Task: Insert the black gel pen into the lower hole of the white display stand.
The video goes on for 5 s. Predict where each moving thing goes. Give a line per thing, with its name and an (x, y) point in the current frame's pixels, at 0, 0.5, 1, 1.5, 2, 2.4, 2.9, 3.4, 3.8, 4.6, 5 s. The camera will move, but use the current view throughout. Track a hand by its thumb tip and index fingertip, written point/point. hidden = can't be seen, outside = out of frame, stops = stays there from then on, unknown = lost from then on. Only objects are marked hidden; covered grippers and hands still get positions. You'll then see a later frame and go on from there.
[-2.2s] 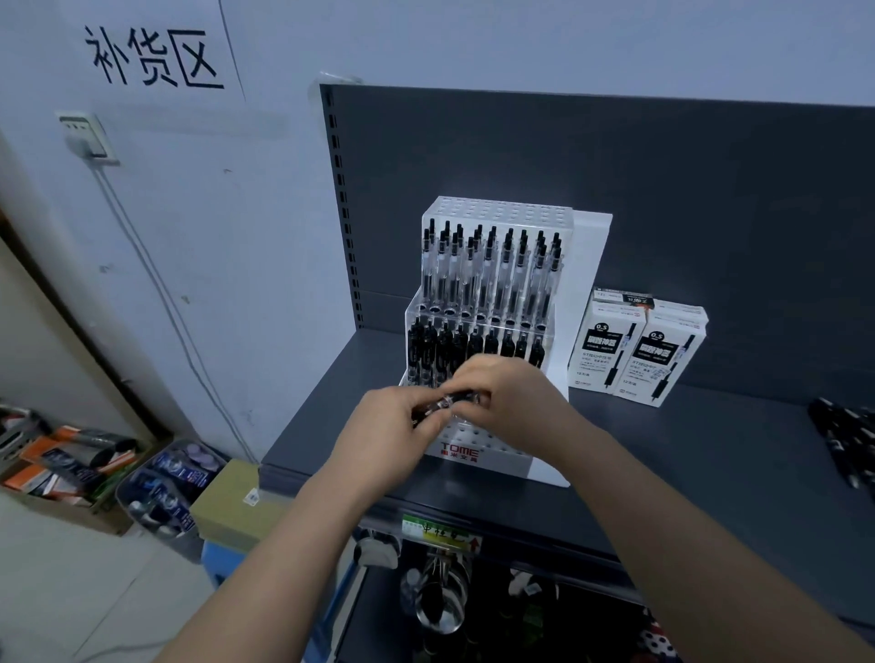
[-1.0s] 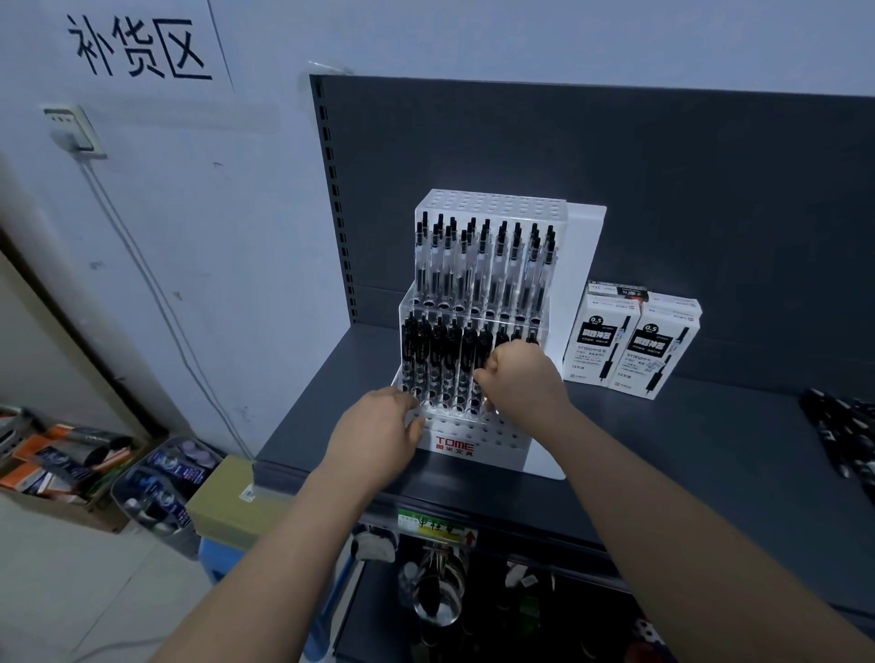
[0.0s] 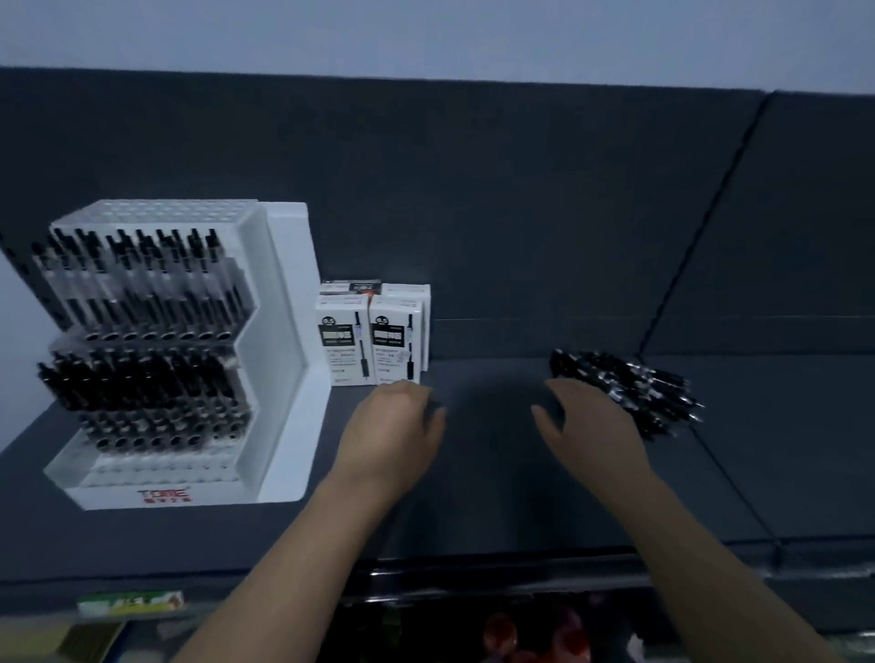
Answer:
bunch of black gel pens: hidden (588, 395) (569, 380) (504, 394) (298, 434) (52, 474) (15, 483) (25, 482) (44, 481) (63, 476) (63, 483)
black gel pen: hidden hidden hidden hidden (344, 375) (239, 367) (174, 371) (196, 401) hidden hidden hidden
black gel pen: hidden hidden hidden hidden hidden hidden hidden hidden (103, 447) (196, 397) (199, 405)
left hand: (440, 400)/(427, 407) (616, 398)/(578, 389) (574, 398)/(572, 397) (526, 391)/(526, 393) (339, 396)/(334, 424) (92, 470)/(75, 505) (51, 476)/(40, 496) (56, 488)/(48, 500) (77, 487)/(72, 502) (88, 469)/(76, 503) (89, 478)/(82, 512)
right hand: (536, 406)/(546, 386) (632, 400)/(626, 378) (629, 396)/(621, 374) (563, 370)/(546, 333) (368, 403)/(356, 393) (234, 360)/(243, 377) (163, 358)/(191, 381) (183, 392)/(220, 415) (120, 441)/(122, 407) (201, 367)/(223, 384) (197, 392)/(220, 406)

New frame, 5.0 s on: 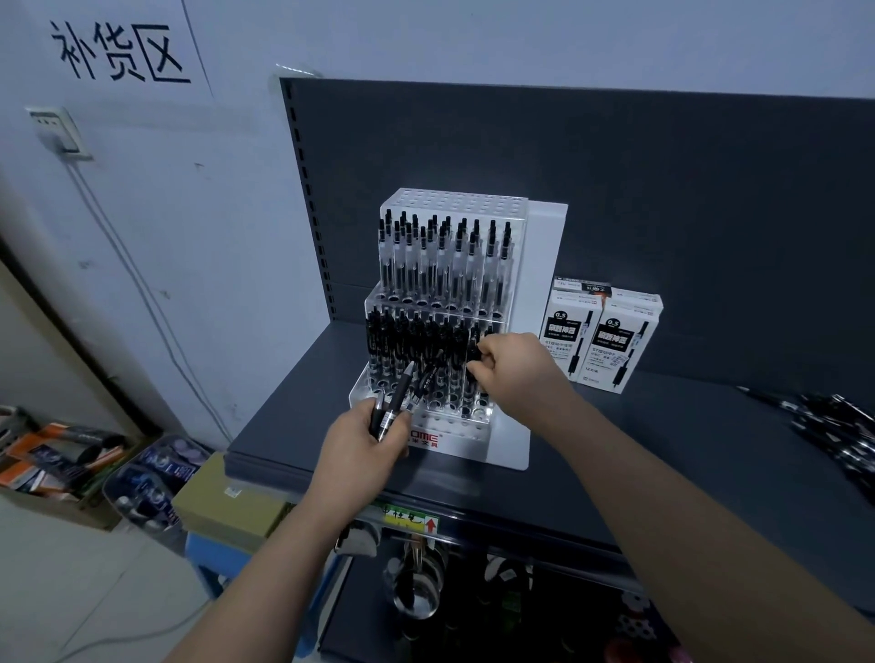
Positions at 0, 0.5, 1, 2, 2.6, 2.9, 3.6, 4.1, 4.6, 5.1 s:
bunch of black gel pens: (388, 409) (385, 408) (383, 408) (437, 403) (397, 409) (397, 426) (415, 438) (326, 419) (318, 372) (330, 376)
black gel pen: (476, 369) (487, 347) (481, 368) hidden hidden hidden hidden hidden hidden hidden
black gel pen: hidden hidden hidden hidden hidden hidden hidden (390, 396) (376, 400) (379, 336)
left hand: (405, 409)/(398, 435) (403, 407)/(392, 434) (403, 409)/(393, 435) (465, 413)/(462, 412) (415, 406)/(420, 413) (417, 411)/(422, 418) (442, 422)/(453, 426) (356, 409)/(366, 416) (347, 376)/(353, 361) (351, 386)/(347, 390)
right hand: (474, 358)/(493, 374) (499, 316)/(508, 339) (474, 350)/(487, 375) (525, 346)/(526, 306) (501, 336)/(502, 329) (481, 350)/(509, 367) (453, 389)/(455, 399) (432, 359)/(429, 366) (364, 402)/(360, 395) (378, 335)/(379, 346)

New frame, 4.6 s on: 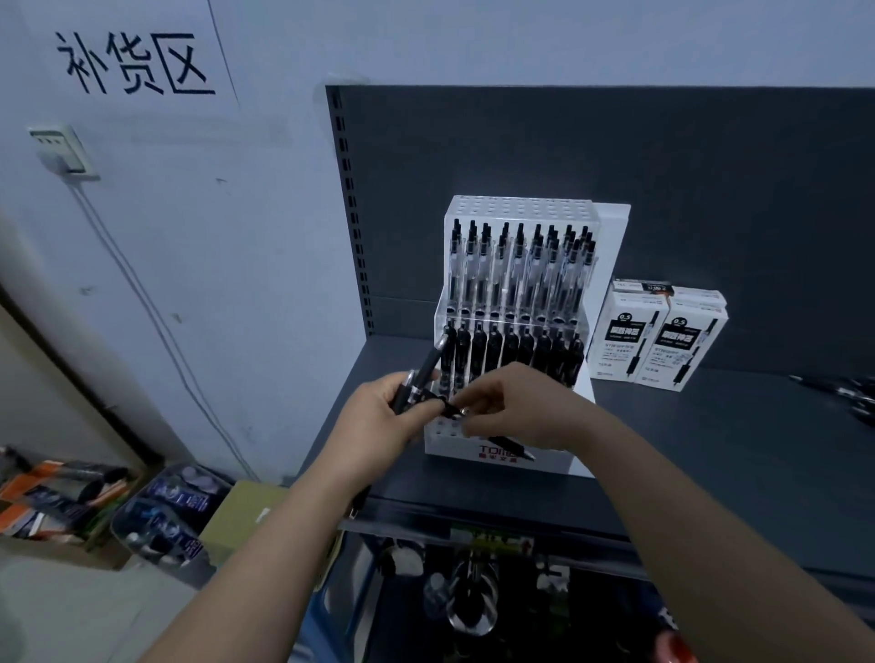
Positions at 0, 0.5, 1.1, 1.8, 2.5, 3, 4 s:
black gel pen: (472, 421) (464, 353) (446, 381) hidden hidden hidden hidden
black gel pen: hidden hidden hidden (457, 403) (481, 364) (462, 358) hidden
black gel pen: hidden hidden hidden (391, 406) (401, 380) (417, 408) (439, 378)
left hand: (438, 398)/(444, 382) (427, 406)/(422, 411) (424, 403)/(420, 418) (418, 400)/(415, 424) (434, 379)/(431, 384) (438, 411)/(428, 413) (401, 350)/(409, 367)
right hand: (459, 424)/(451, 416) (461, 351)/(467, 363) (439, 382)/(460, 400) (493, 397)/(488, 394) (505, 357)/(507, 364) (485, 335)/(490, 343) (465, 415)/(447, 376)

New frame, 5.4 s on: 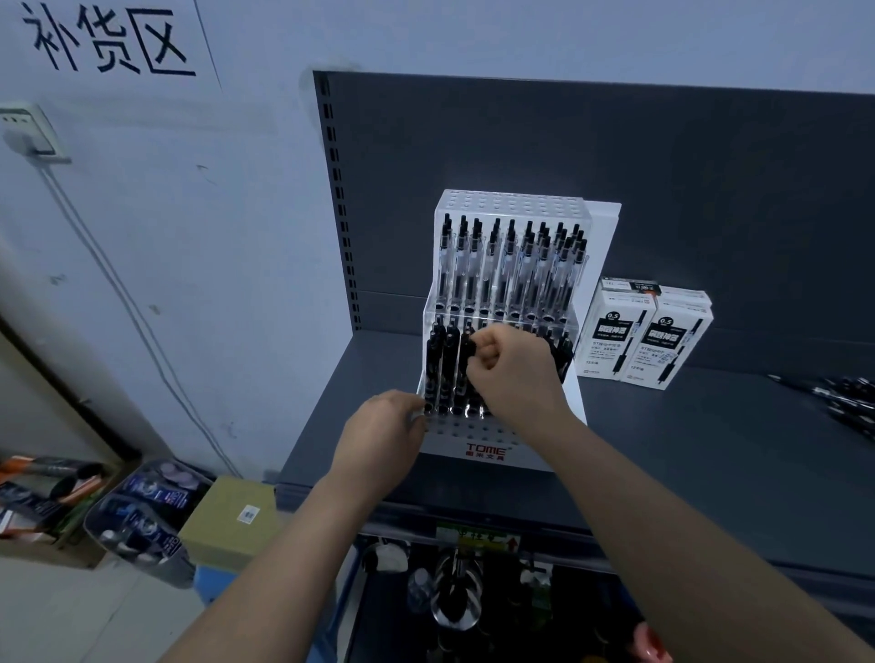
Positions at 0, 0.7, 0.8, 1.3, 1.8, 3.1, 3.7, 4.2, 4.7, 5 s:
bunch of black gel pens: hidden hidden hidden hidden hidden (866, 433) outside outside (848, 458) (724, 441)
black gel pen: hidden hidden hidden hidden hidden hidden hidden outside outside (817, 389)
left hand: (418, 407)/(426, 402) (440, 402)/(438, 390) (469, 407)/(468, 392) (740, 430)/(710, 426) outside outside outside outside (862, 451)/(872, 470) (743, 429)/(738, 447)
right hand: (478, 355)/(471, 342) (514, 374)/(515, 355) (550, 390)/(553, 363) (805, 436)/(803, 399) outside outside outside outside outside (825, 382)/(825, 384)

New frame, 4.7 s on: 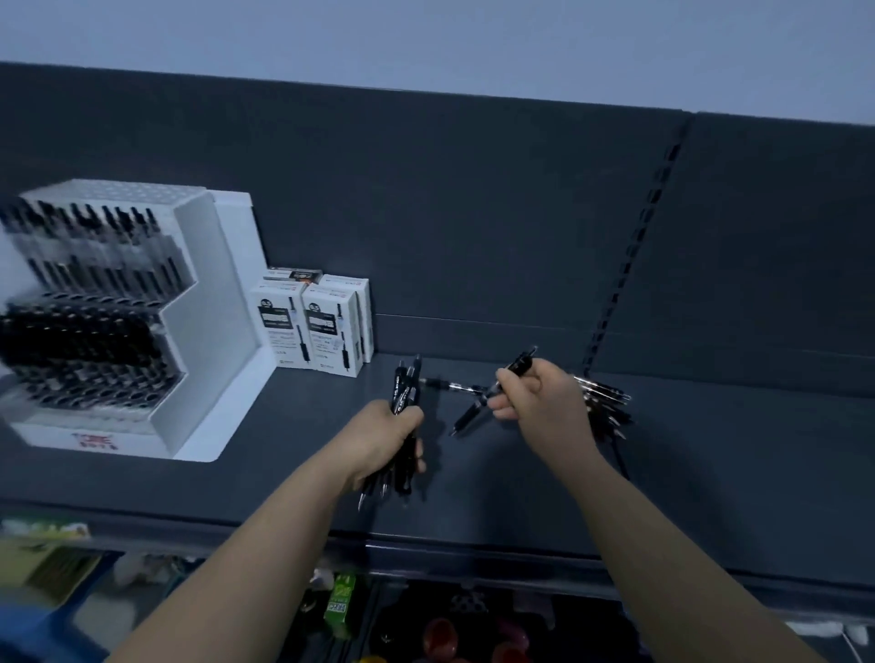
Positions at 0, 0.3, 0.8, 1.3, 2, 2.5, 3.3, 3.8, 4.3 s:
bunch of black gel pens: (399, 427) (253, 414) outside outside outside outside outside outside outside
black gel pen: (494, 390) (345, 360) (69, 331) (58, 366) hidden hidden hidden hidden hidden
black gel pen: hidden hidden hidden hidden outside (79, 326) (68, 371) hidden hidden
left hand: (416, 419)/(417, 436) (276, 401)/(271, 419) outside outside outside outside outside outside outside
right hand: (505, 373)/(504, 388) (353, 353)/(351, 355) (78, 322)/(75, 336) (51, 351)/(74, 378) (11, 391)/outside (57, 336)/(68, 361) (55, 352)/(80, 370) outside (44, 402)/(51, 402)

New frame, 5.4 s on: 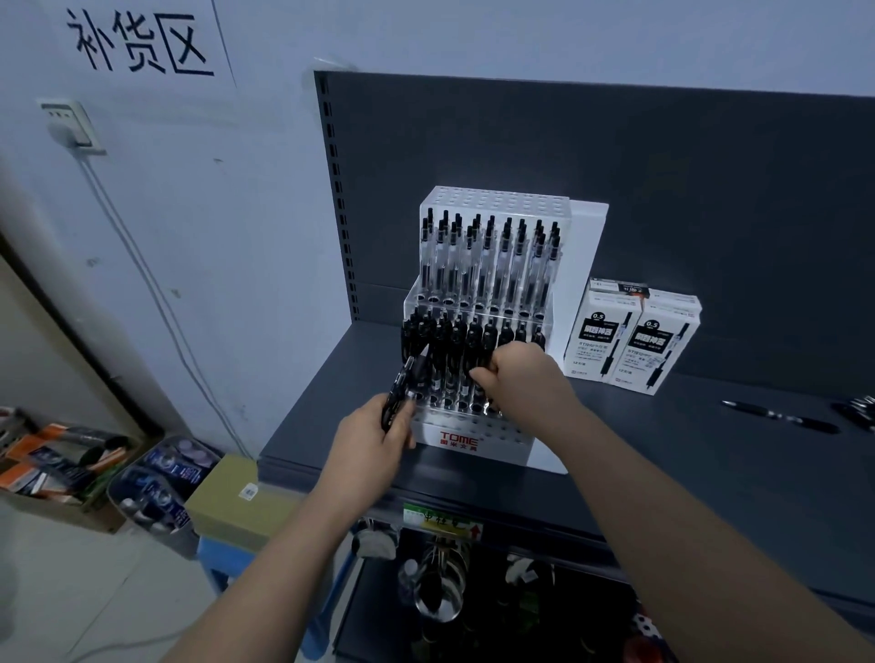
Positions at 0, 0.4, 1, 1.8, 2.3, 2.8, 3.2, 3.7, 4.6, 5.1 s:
bunch of black gel pens: (405, 387) (422, 392) (447, 383) (420, 409) (430, 400) (459, 416) hidden hidden hidden hidden
black gel pen: hidden hidden (497, 426) (505, 366) hidden hidden hidden hidden hidden hidden
black gel pen: hidden hidden hidden hidden hidden (516, 381) (538, 363) (527, 383) hidden hidden
black gel pen: hidden hidden hidden hidden hidden hidden (428, 410) (431, 400) (555, 363) (538, 376)
left hand: (409, 399)/(410, 423) (432, 401)/(433, 424) (473, 406)/(471, 398) (411, 420)/(418, 393) (435, 411)/(434, 408) (470, 418)/(466, 437) (431, 413)/(433, 415) (435, 401)/(434, 412) (444, 420)/(428, 388) (445, 418)/(428, 393)
right hand: (474, 366)/(507, 388) (471, 381)/(482, 404) (481, 427)/(478, 426) (505, 362)/(522, 370) (496, 383)/(516, 405) (531, 373)/(530, 378) (551, 343)/(569, 372) (517, 369)/(542, 401) (579, 331)/(573, 342) (547, 355)/(555, 368)

